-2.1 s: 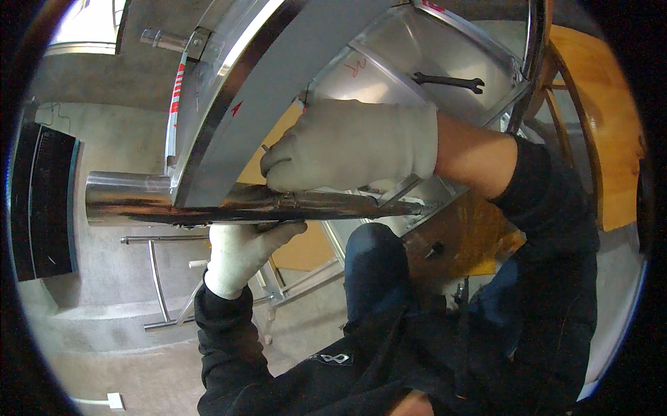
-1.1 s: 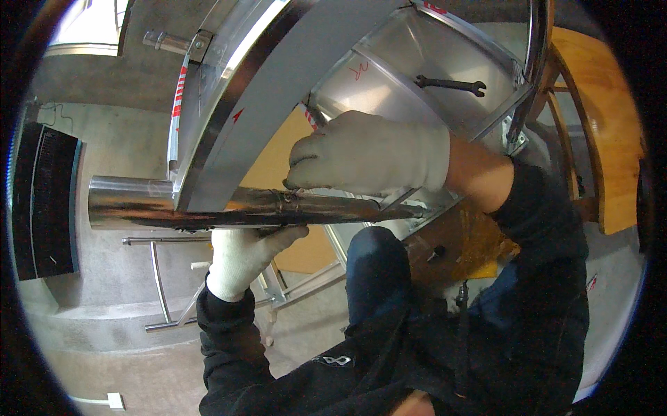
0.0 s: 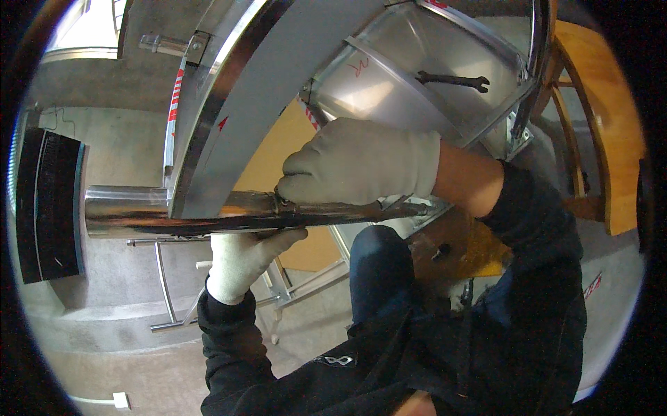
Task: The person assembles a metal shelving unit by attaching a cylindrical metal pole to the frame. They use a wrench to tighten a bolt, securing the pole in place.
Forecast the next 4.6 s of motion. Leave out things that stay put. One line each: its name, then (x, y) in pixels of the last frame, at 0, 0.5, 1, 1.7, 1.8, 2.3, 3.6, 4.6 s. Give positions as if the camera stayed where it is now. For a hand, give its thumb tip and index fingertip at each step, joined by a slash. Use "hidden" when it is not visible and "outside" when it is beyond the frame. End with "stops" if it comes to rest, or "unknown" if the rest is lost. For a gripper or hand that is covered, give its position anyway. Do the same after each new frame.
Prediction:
L-shaped metal hex key: (277, 193) (284, 175) (293, 154) (338, 169) (347, 172) (377, 184) (245, 232) (248, 213)
left hand: (299, 236)/(289, 216) (301, 232)/(291, 210) (308, 221)/(296, 198) (311, 221)/(304, 193) (306, 217)/(301, 190) (304, 216)/(295, 189) (226, 216)/(195, 144) (222, 208)/(202, 154)
right hand: (310, 196)/(297, 184) (294, 200)/(304, 190) (295, 196)/(315, 211) (303, 188)/(313, 204) (309, 186)/(321, 203) (381, 190)/(383, 187) (268, 249)/(239, 241) (273, 224)/(252, 224)

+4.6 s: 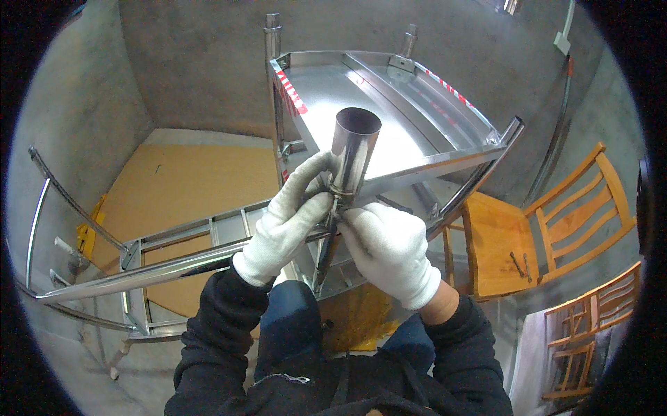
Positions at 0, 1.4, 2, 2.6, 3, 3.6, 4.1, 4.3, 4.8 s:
L-shaped metal hex key: (338, 213) hidden hidden (362, 222) (367, 206) (352, 191) (340, 178) (327, 192) hidden
left hand: (321, 199)/(322, 156) (320, 221)/(336, 201) (322, 225)/(336, 202) (322, 222)/(335, 201) (327, 221)/(329, 202) (326, 208)/(319, 183) (331, 195)/(336, 173) (329, 201)/(348, 162) (310, 187)/(330, 162)
right hand: (351, 228)/(350, 220) (352, 231)/(352, 223) (345, 214)/(342, 229) (347, 218)/(348, 225) (340, 200)/(349, 204) (324, 215)/(341, 192) (332, 211)/(344, 194) (336, 203)/(341, 195) (330, 210)/(333, 191)

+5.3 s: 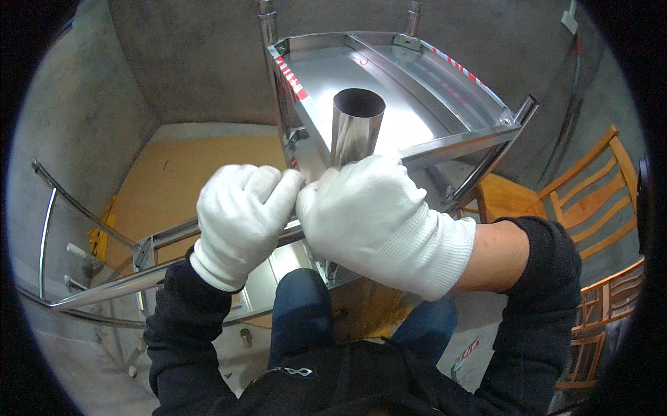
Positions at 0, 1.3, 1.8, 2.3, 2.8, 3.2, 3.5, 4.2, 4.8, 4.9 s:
L-shaped metal hex key: hidden hidden hidden (367, 225) (378, 232) (365, 218) (377, 216) (340, 197) stops
left hand: (290, 200)/(294, 178) (290, 198)/(284, 175) (305, 194)/(274, 138) (345, 207)/(312, 139) (347, 247)/(350, 222) (354, 248)/(352, 242) (339, 241)/(335, 222) (335, 209)/(331, 198) stops
right hand: (332, 211)/(335, 194) (456, 207)/(446, 206) (376, 223)/(377, 216) (370, 220)/(366, 212) (398, 228)/(401, 217) (358, 244)/(372, 219) (359, 238)/(364, 217) (346, 222)/(348, 208) (335, 222)/(344, 216) (337, 222)/(343, 214)

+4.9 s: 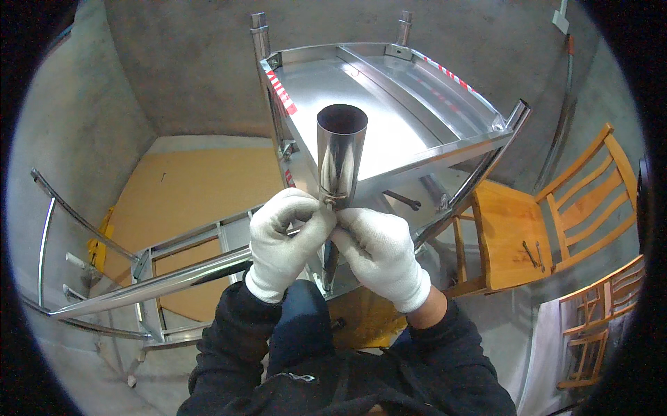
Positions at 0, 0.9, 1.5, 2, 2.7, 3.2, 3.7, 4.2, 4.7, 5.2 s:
left hand: (325, 218)/(322, 214) (326, 225)/(298, 161) (315, 215)/(295, 151) (318, 216)/(301, 148) (313, 214)/(301, 148) (313, 207)/(304, 149) (314, 201)/(308, 148) (320, 200)/(309, 146) (321, 204)/(310, 147) (324, 207)/(311, 149)

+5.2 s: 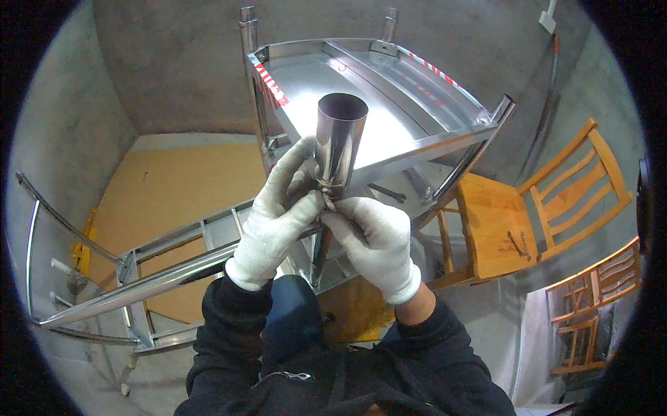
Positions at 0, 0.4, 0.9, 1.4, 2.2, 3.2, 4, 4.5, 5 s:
L-shaped metal hex key: (329, 203) (324, 202) (325, 201) (321, 199) (324, 198) (326, 196) (339, 216) (333, 202) (327, 204)
left hand: (318, 197)/(303, 140) (317, 198)/(301, 142) (318, 197)/(303, 143) (321, 212)/(306, 148) (323, 209)/(305, 147) (322, 207)/(307, 145) (319, 191)/(309, 141) (317, 209)/(305, 198) (315, 220)/(310, 205)
right hand: (329, 217)/(333, 207) (327, 219)/(332, 213) (323, 221)/(334, 219) (317, 223)/(326, 218) (324, 221)/(332, 219) (328, 220)/(339, 218) (337, 235)/(345, 226) (334, 227)/(345, 222) (333, 221)/(349, 221)

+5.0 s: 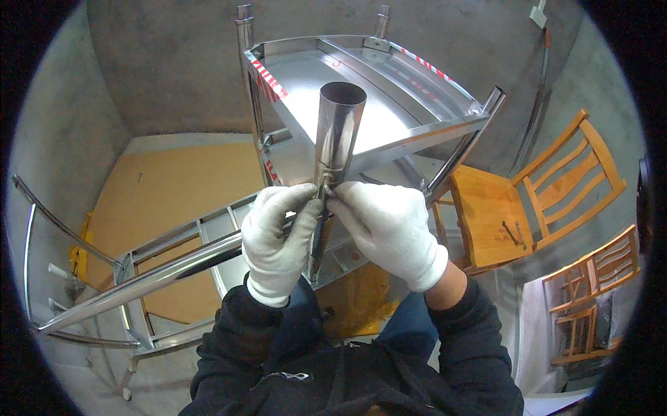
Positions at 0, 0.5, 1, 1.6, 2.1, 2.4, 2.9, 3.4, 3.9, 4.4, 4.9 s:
L-shaped metal hex key: (327, 191) (335, 198) (344, 204) (345, 208) (346, 211) (344, 210) (335, 195) (329, 178) (265, 175) (274, 180) (280, 171)
left hand: (316, 207)/(311, 192) (312, 207)/(328, 183) (309, 205)/(325, 183) (314, 203)/(326, 184) (309, 205)/(318, 189) (305, 203)/(319, 186) (315, 197)/(319, 185) (321, 178)/(311, 178) (283, 181)/(278, 179) (295, 187)/(288, 182) (301, 180)/(294, 177)
right hand: (334, 207)/(349, 207) (333, 207)/(350, 202) (357, 217)/(365, 195) (351, 214)/(365, 214) (394, 173)/(406, 139) (402, 149)/(411, 124) (402, 148)/(414, 125) (396, 149)/(413, 126) (392, 151)/(410, 129) (398, 149)/(414, 127) (399, 148)/(412, 127)

